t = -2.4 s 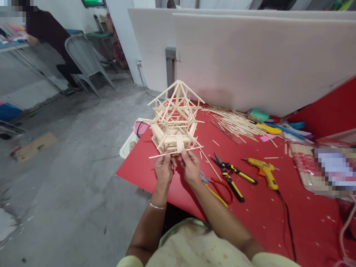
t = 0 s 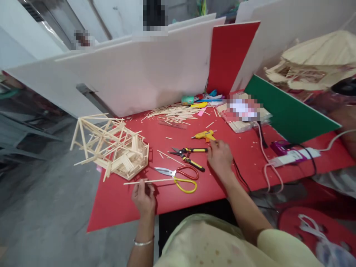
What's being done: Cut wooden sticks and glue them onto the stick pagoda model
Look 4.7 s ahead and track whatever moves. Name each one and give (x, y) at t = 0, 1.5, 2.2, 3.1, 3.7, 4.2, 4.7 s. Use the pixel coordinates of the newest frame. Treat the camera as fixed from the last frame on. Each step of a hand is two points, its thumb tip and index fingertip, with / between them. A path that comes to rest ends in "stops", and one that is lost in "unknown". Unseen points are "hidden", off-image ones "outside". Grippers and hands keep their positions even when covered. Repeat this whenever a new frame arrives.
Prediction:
long wooden stick: (150, 182) (171, 194) (172, 193) (174, 190) (166, 189) (155, 207) (158, 197)
yellow hot glue gun: (207, 136) (208, 132) (204, 128) (205, 124) stops
black and yellow snips: (187, 155) (186, 145) (184, 136) stops
red and yellow handled scissors: (179, 176) (179, 176) (179, 176) (179, 176) (177, 170) (181, 162) (181, 162)
left hand: (143, 181)/(146, 181) (165, 193)/(167, 192) (167, 191)/(169, 190) (167, 187)/(171, 189) (163, 190)/(166, 189) (152, 220)/(152, 211) (146, 209)/(148, 205)
right hand: (210, 149)/(209, 144) (187, 153)/(187, 148) (214, 136)/(214, 133) (160, 144)/(161, 138) (180, 172)/(178, 165) (174, 198)/(171, 189) (165, 189)/(166, 186)

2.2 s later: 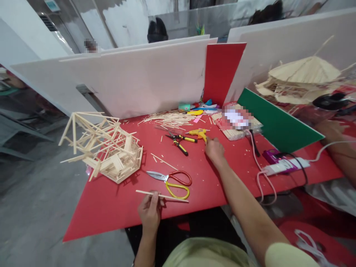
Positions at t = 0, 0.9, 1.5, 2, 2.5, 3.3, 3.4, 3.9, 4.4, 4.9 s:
long wooden stick: (162, 197) (164, 193) (156, 192) (142, 209) (146, 198) (141, 197) (129, 202) (114, 193) (117, 190) (119, 188)
red and yellow handled scissors: (171, 181) (171, 181) (169, 173) (174, 166) stops
left hand: (157, 193)/(160, 193) (157, 189)/(161, 192) (153, 192)/(156, 192) (137, 222)/(139, 213) (132, 211)/(135, 207) (140, 197)/(147, 198) (126, 196)/(133, 190) (110, 182)/(118, 179) (112, 177)/(120, 175) (114, 176)/(120, 173)
right hand: (208, 142)/(209, 138) (155, 146)/(156, 140) (173, 175)/(171, 169) (162, 199)/(161, 191) (154, 189)/(156, 187) (143, 190)/(141, 189) (144, 189)/(141, 187) (141, 190)/(141, 192) (143, 192)/(142, 193) (146, 192)/(144, 194)

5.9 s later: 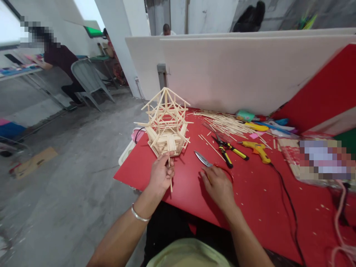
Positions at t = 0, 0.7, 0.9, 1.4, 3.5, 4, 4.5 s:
long wooden stick: (170, 166) (170, 166) (169, 166) (170, 167) (203, 162) (212, 165) (221, 168)
black and yellow snips: (226, 148) (226, 148) (226, 148) (226, 148) hidden (239, 182) (229, 181)
red and yellow handled scissors: (211, 166) (212, 170) (211, 170) (211, 170) (220, 175) stops
left hand: (171, 154)/(173, 155) (170, 153)/(172, 154) (171, 154)/(172, 154) (170, 154)/(172, 154) (207, 163)/(206, 163) unknown
right hand: (204, 174)/(202, 170) (216, 175)/(213, 167) stops

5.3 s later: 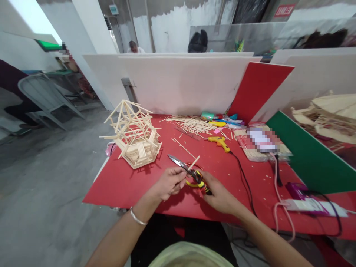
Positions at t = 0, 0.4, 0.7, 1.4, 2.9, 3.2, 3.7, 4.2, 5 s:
long wooden stick: (185, 174) (182, 183) (183, 184) (181, 172) (185, 172) (184, 172) (186, 178) (182, 172) (182, 152)
black and yellow snips: (197, 179) (197, 182) (199, 184) (201, 185) (198, 182) (197, 182) (199, 185) (203, 185) (211, 186)
left hand: (188, 172)/(189, 177) (185, 179)/(188, 182) (185, 181)/(189, 186) (184, 174)/(186, 179) (186, 174)/(190, 177) (186, 174)/(188, 181) (187, 178)/(188, 182) (185, 174)/(187, 175) (193, 157)/(196, 146)
right hand: (206, 193)/(194, 172) (205, 197)/(194, 174) (205, 196)/(195, 176) (211, 204)/(196, 181) (203, 196)/(199, 174) (201, 195)/(198, 177) (205, 198)/(198, 177) unknown

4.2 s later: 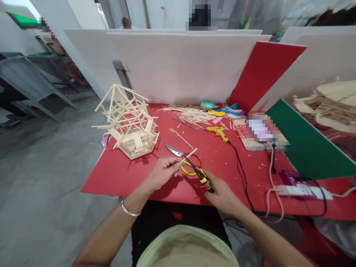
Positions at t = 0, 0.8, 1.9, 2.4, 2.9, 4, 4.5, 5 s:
long wooden stick: (180, 162) (180, 143) (178, 146) stops
short cut wooden stick piece: hidden hidden (172, 152) (170, 149) (167, 149) (170, 147) (125, 153) (127, 147)
yellow hot glue gun: (217, 131) (217, 131) (217, 131) (217, 131) (217, 131) hidden (225, 152) (176, 149)
black and yellow snips: (201, 174) (210, 175) (209, 157) stops
red and yellow handled scissors: (185, 160) (185, 160) (182, 161) (188, 165) (194, 169) (180, 168) stops
left hand: (182, 164)/(185, 165) (191, 147)/(194, 136) (172, 150)/(173, 150) (170, 149)/(173, 149) (165, 146)/(168, 146) (170, 149)/(171, 150) (127, 158)/(132, 162) (130, 145)/(132, 151)

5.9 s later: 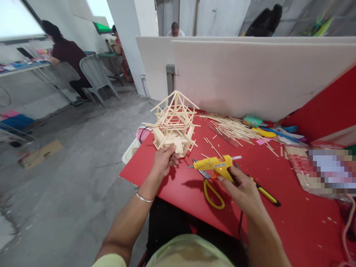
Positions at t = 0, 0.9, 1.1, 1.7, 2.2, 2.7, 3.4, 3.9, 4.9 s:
short cut wooden stick piece: (174, 148) (172, 148) (173, 156) (185, 165) (187, 167) (168, 151) (168, 147) (169, 148) (171, 145)
yellow hot glue gun: (216, 165) (201, 139) (198, 140) (199, 151) (201, 151) (188, 133) (184, 134) (184, 135) (184, 131)
left hand: (177, 147)/(175, 152) (174, 148)/(175, 153) (173, 157)/(176, 161) (181, 169)/(184, 165) (185, 170)/(187, 175) (168, 154)/(170, 159) (170, 152)/(172, 157) (170, 153)/(172, 156) (173, 148)/(174, 152)
right hand: (219, 176)/(218, 174) (206, 151)/(212, 158) (197, 152)/(205, 153) (194, 165)/(198, 161) (201, 165)/(202, 161) (192, 141)/(199, 133) (194, 141)/(197, 130) (195, 142)/(197, 131) (194, 138)/(197, 130)

